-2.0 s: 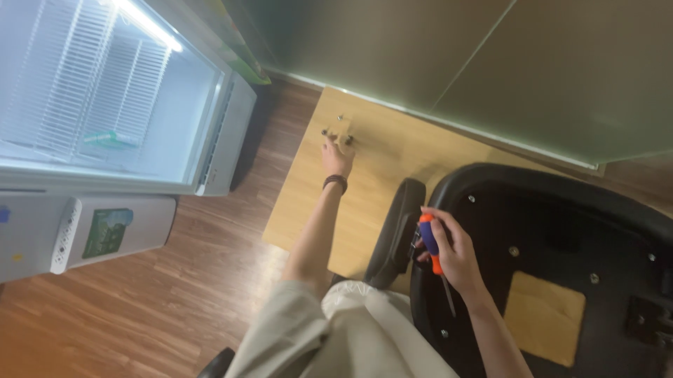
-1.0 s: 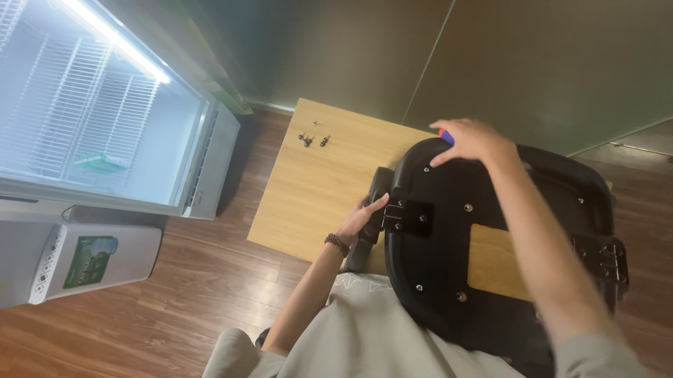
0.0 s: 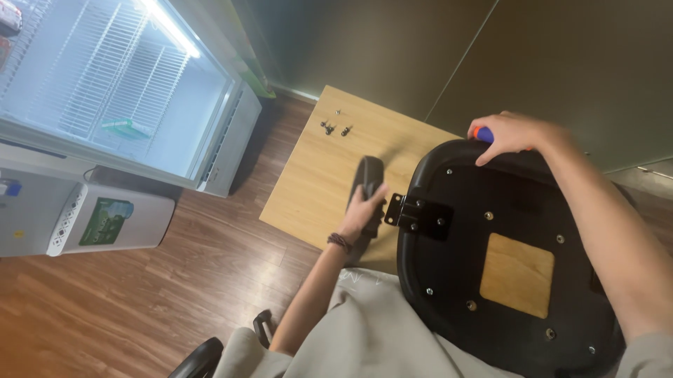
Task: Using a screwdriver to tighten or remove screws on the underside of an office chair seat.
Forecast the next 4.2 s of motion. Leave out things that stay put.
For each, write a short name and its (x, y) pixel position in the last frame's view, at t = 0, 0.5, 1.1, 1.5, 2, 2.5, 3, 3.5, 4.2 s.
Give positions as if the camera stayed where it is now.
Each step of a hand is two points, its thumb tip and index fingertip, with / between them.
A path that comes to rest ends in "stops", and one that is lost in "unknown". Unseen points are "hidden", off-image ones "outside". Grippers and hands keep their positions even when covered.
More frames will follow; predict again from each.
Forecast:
orange and blue screwdriver: (484, 134) (483, 129) (482, 135) (479, 135) (490, 144) outside outside outside (631, 335)
black office chair seat: (514, 260) (520, 251) (517, 256) (513, 255) (514, 267) (503, 260) (480, 244) (466, 241) (471, 244)
black loop armrest: (365, 205) (293, 212) (304, 199) (306, 200) (319, 195) stops
left hand: (389, 189)/(378, 190) (345, 190)/(320, 186) (351, 186)/(324, 177) (353, 196)/(329, 183) (400, 193)/(419, 204) (414, 204)/(411, 189) (408, 190)/(408, 179) (396, 196)/(398, 187) (402, 196)/(386, 190)
right hand: (480, 166)/(473, 140) (479, 162)/(476, 136) (475, 166)/(476, 141) (473, 167)/(474, 143) (482, 174)/(486, 149) (665, 221)/outside outside outside (612, 302)/(616, 323)

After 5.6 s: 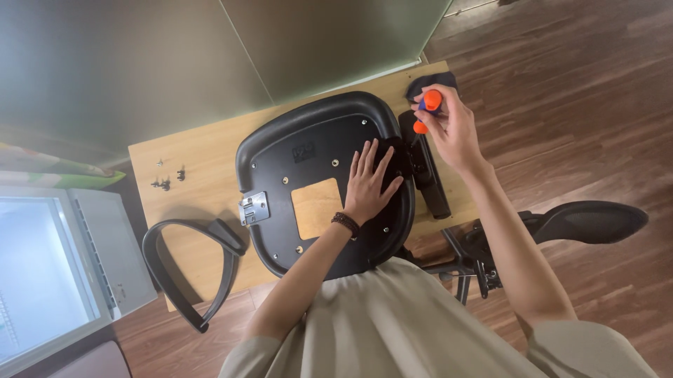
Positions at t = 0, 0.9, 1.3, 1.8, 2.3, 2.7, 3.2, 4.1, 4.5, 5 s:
orange and blue screwdriver: (425, 116) (399, 131) (391, 132) (399, 138) (410, 127) (392, 138) (385, 146) (404, 128) (404, 131) (403, 135)
left hand: (400, 179)/(390, 146) (391, 175)/(389, 149) (391, 132)/(393, 105) (415, 117)/(396, 117) (400, 120)/(394, 116) (413, 118)/(395, 116) (413, 121)/(395, 120) (402, 121)/(399, 118) (405, 119)/(398, 117) (417, 108)/(415, 104)
right hand: (420, 110)/(425, 90) (393, 141)/(382, 112) (390, 148)/(374, 119) (384, 138)/(393, 113) (392, 126)/(397, 108) (377, 118)/(386, 134) (368, 133)/(383, 148) (392, 141)/(397, 122) (397, 135)/(386, 117) (382, 145)/(385, 117)

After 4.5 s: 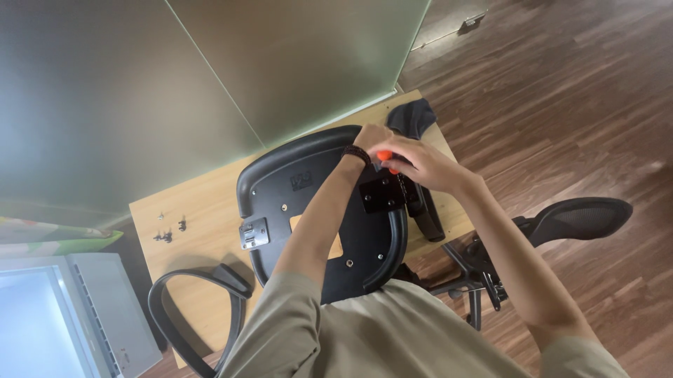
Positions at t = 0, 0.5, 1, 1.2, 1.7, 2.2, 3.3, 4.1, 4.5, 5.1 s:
orange and blue screwdriver: (389, 163) (389, 166) (388, 164) (385, 169) (386, 173) (388, 169) (382, 179) (390, 168) stops
left hand: (389, 148)/(382, 148) (399, 137)/(396, 133) (394, 142)/(390, 140) (400, 137)/(395, 129) (395, 147)/(383, 151) (386, 147)/(377, 150) (391, 155)/(381, 155) (389, 148)/(383, 149) stops
right hand: (383, 167)/(371, 152) (371, 178)/(370, 153) (367, 167)/(372, 151) (365, 173)/(365, 158) (364, 184)/(368, 162) (379, 171)/(372, 158) (374, 182)/(365, 170) (387, 168)/(375, 160) (387, 165)/(376, 155) (380, 166)/(372, 154)

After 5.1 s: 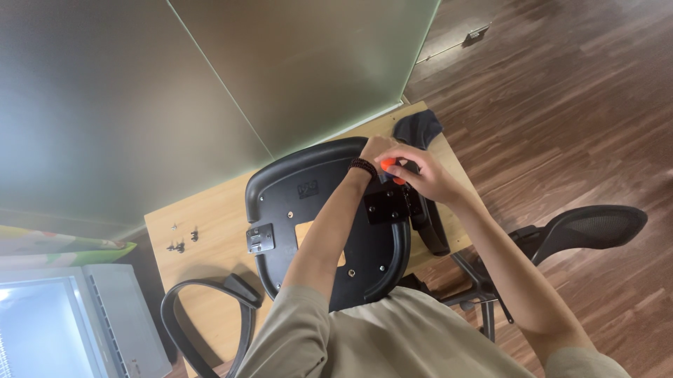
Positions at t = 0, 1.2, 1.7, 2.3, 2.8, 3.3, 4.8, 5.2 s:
right hand: (386, 172)/(378, 160) (396, 164)/(384, 155) (390, 170)/(382, 164) (398, 164)/(389, 160) (395, 166)/(387, 159) (391, 170)/(389, 160) (388, 182)/(393, 170) (402, 161)/(389, 159)

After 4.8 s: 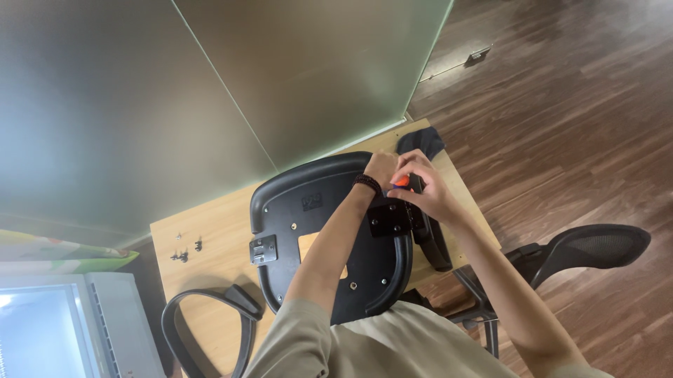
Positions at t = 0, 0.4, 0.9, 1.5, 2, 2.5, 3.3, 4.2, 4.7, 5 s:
left hand: (399, 176)/(395, 172) (404, 175)/(395, 176) (399, 175)/(393, 173) (403, 177)/(393, 175) (403, 179)/(396, 176) (404, 179)/(396, 177) (406, 176)/(401, 172) (403, 181)/(398, 160) stops
right hand: (389, 195)/(394, 183) (403, 174)/(390, 172) (390, 185)/(394, 175) (383, 190)/(385, 176) (391, 184)/(390, 174) (397, 182)/(394, 175) (403, 179)/(397, 165) (404, 180)/(398, 162) (409, 177)/(400, 160) (406, 176)/(394, 160)

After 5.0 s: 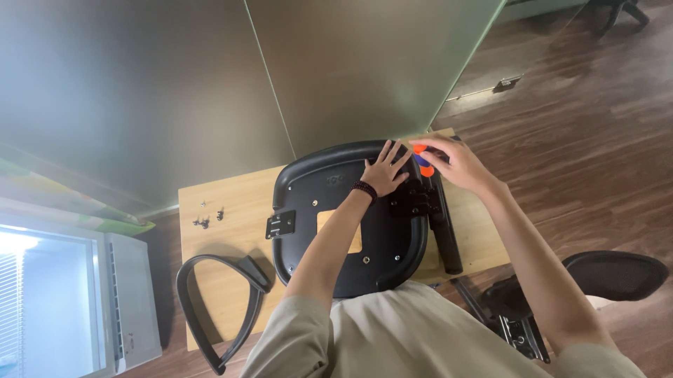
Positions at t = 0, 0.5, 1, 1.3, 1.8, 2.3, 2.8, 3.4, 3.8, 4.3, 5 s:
orange and blue screwdriver: (424, 163) (425, 165) (425, 165) (425, 167) (424, 165) (416, 167) stops
left hand: (407, 177)/(411, 152) (408, 180)/(410, 155) (408, 181)/(410, 156) (408, 181)/(410, 156) (408, 180)/(411, 156) (408, 181)/(407, 159) (408, 182)/(407, 159) (409, 182)/(407, 159) (407, 183)/(403, 166) (409, 181)/(405, 162) (429, 204)/(427, 188)
right hand: (421, 157)/(412, 143) (419, 156)/(414, 147) (419, 155)/(415, 145) (414, 160)/(416, 152) (415, 155)/(413, 149) (411, 155)/(402, 154) (413, 152)/(405, 148) (408, 153)/(403, 148) (403, 162)/(401, 145) (403, 162)/(401, 150) (412, 154)/(400, 148)

